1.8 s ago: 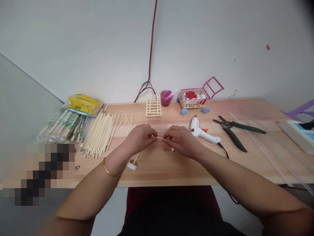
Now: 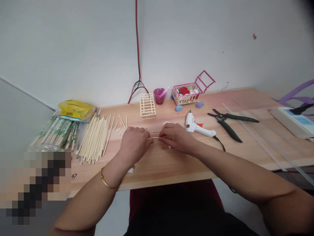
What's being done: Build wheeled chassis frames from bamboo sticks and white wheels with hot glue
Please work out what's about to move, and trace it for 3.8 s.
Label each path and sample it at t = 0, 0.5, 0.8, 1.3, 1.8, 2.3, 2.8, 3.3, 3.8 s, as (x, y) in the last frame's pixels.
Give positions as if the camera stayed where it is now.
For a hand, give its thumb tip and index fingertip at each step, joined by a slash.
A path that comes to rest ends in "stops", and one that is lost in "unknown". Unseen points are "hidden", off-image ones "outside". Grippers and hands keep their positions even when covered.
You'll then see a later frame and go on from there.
left hand: (151, 139)/(147, 140) (153, 137)/(152, 138) (152, 137)/(153, 138) (153, 138)/(153, 139) (154, 137)/(151, 139) (155, 136)/(151, 133) (149, 127)/(141, 140) (154, 130)/(146, 141) (160, 135)/(154, 132)
right hand: (160, 138)/(160, 139) (160, 137)/(160, 137) (161, 137)/(161, 138) (161, 137)/(162, 138) (159, 137)/(161, 138) (160, 136)/(161, 137) (162, 135)/(163, 137) stops

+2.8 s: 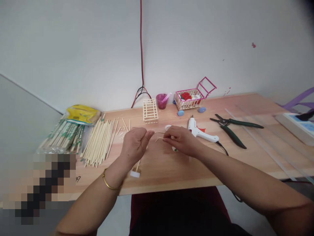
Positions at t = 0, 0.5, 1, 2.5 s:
left hand: (151, 131)/(144, 143) (157, 134)/(149, 145) (163, 139)/(157, 136) (158, 133)/(151, 132)

